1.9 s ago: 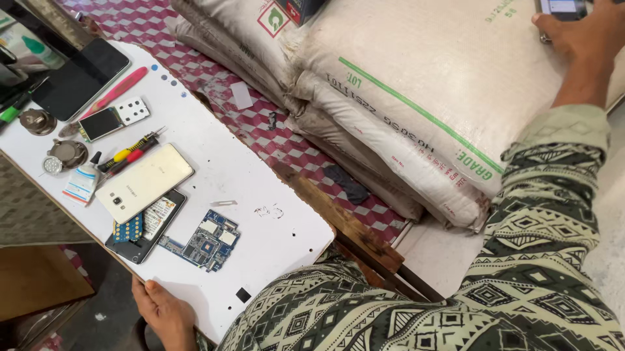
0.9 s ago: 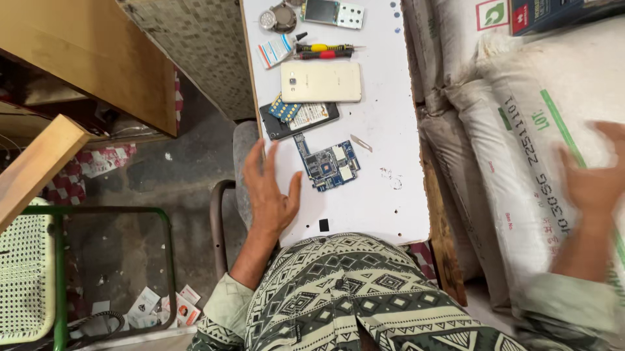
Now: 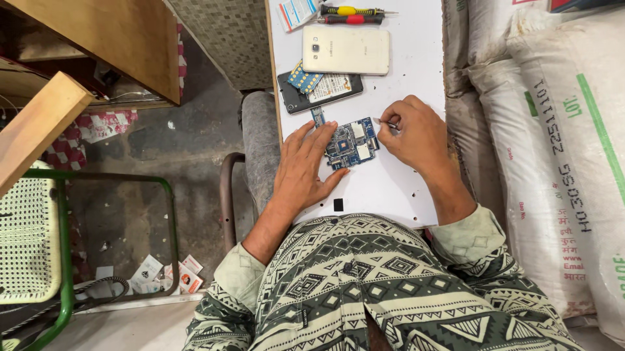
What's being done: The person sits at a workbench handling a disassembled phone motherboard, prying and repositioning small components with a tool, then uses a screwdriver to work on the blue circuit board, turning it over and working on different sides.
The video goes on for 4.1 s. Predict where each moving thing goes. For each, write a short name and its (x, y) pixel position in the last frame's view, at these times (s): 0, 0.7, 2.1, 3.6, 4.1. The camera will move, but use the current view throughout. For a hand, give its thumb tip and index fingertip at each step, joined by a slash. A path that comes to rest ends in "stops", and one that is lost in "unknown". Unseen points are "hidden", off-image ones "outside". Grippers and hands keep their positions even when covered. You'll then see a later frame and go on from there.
blue phone circuit board: (350, 144) (350, 144) (350, 144) (343, 158) (349, 153)
small metal tweezers: (387, 124) (387, 126) (395, 121) (376, 146) hidden
left hand: (345, 172)/(332, 122) (343, 172)/(331, 124) (341, 174)/(330, 131) (340, 183)/(329, 144) (331, 176)/(304, 121)
right hand: (384, 127)/(386, 122) (384, 128)/(388, 122) (381, 121)/(384, 114) (363, 149)/(358, 144) (367, 142)/(361, 142)

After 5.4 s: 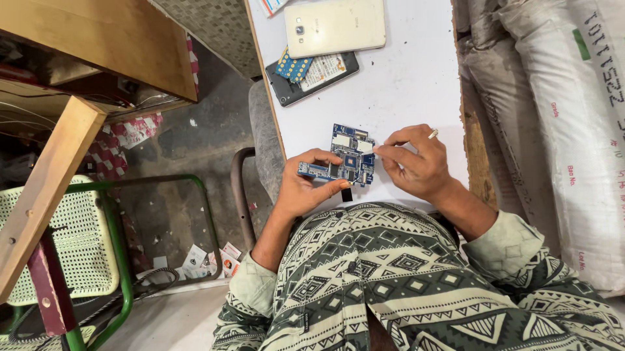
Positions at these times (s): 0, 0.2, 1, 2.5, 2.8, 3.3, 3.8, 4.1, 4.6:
blue phone circuit board: (349, 156) (350, 156) (348, 155) (345, 146) stops
small metal tweezers: (377, 151) (367, 159) (362, 166) (352, 161) stops
left hand: (346, 186)/(338, 163) (347, 186)/(339, 162) (347, 182)/(338, 155) (344, 164)/(343, 162) stops
right hand: (385, 152)/(376, 150) (379, 161)/(372, 159) (376, 170)/(361, 167) (369, 173)/(352, 165) (364, 174)/(352, 166) (361, 175)/(351, 166) stops

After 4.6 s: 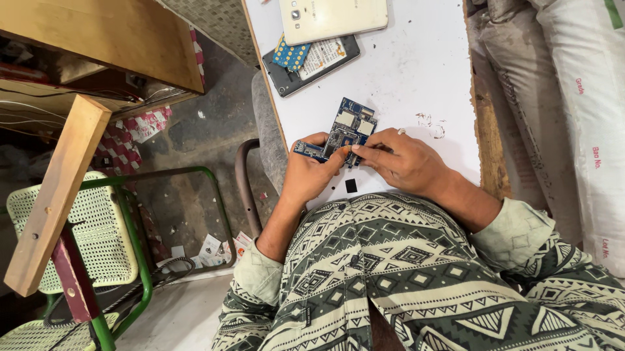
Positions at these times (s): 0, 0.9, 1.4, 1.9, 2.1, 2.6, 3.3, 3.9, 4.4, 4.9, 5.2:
small metal tweezers: (355, 147) (356, 147) (362, 148) (365, 148) (363, 148) (362, 148) (361, 149) (361, 147) (359, 146) (359, 142) (379, 131)
left hand: (347, 149)/(346, 151) (348, 151)/(347, 152) (348, 150)/(345, 155) (348, 150)/(344, 155) (347, 150)/(344, 153) (346, 152)/(343, 155) (347, 155)/(345, 156) (349, 153)/(345, 152) (348, 153)/(344, 153) (346, 149)/(342, 149) (343, 136)/(339, 140)
right hand: (363, 168)/(353, 151) (366, 163)/(355, 150) (364, 161)/(367, 146) (364, 157)/(368, 145) (363, 156)/(369, 146) (362, 155)/(369, 148) (364, 156)/(370, 148) (365, 154)/(370, 145) (363, 154)/(369, 145) (364, 151)/(370, 142) (368, 134)/(372, 131)

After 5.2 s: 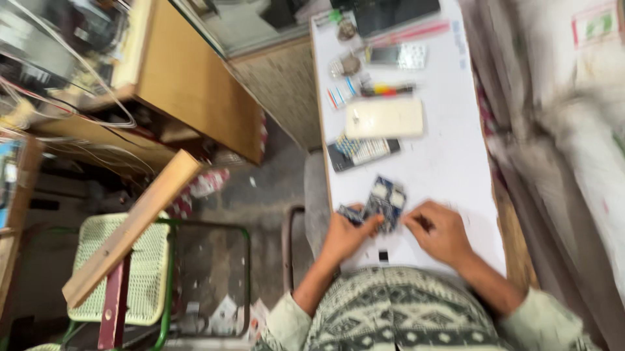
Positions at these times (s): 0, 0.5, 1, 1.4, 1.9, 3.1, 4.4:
blue phone circuit board: (382, 206) (384, 197) (385, 192) (382, 185) (382, 183) (385, 186) (387, 195)
small metal tweezers: (414, 218) (414, 205) (422, 193) (421, 198) (416, 205) (411, 207) (400, 194)
left hand: (381, 218)/(377, 221) (382, 210)/(380, 214) (380, 206)/(378, 203) (373, 196)/(363, 198) (372, 190)/(357, 200) (372, 193)/(369, 192) (378, 201)/(377, 198)
right hand: (403, 220)/(407, 217) (407, 208)/(410, 207) (423, 202)/(428, 202) (422, 206)/(430, 211) (411, 207)/(412, 202) (408, 208)/(405, 201) (400, 194)/(397, 195)

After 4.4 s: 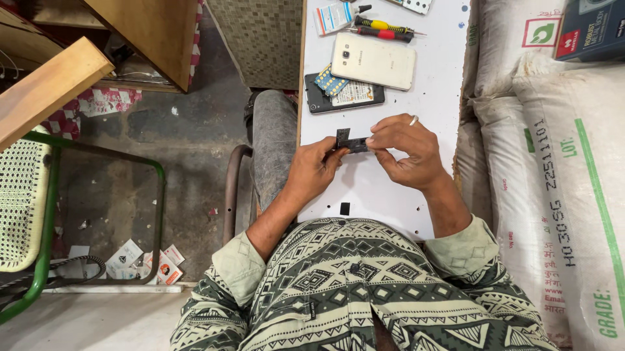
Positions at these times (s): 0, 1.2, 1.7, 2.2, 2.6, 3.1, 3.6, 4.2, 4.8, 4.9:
blue phone circuit board: (355, 144) (350, 143) (347, 138) (347, 139) (346, 138) (344, 137) (351, 140) stops
small metal tweezers: (375, 144) hidden hidden (364, 146) (361, 145) (366, 143) (371, 140) stops

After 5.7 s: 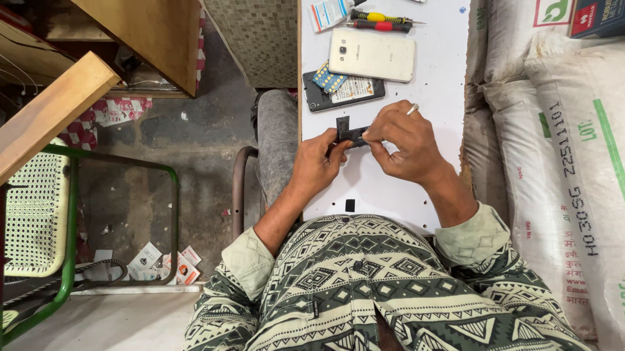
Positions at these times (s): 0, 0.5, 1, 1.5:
small metal tweezers: (369, 138) (374, 143) (373, 150) (374, 165)
left hand: (348, 142)/(344, 142) (348, 140)/(342, 142) (346, 139)/(339, 113) (342, 141)/(328, 109)
right hand: (372, 136)/(371, 138) (373, 140)/(376, 142) (378, 156)/(379, 157) (381, 172)/(379, 164)

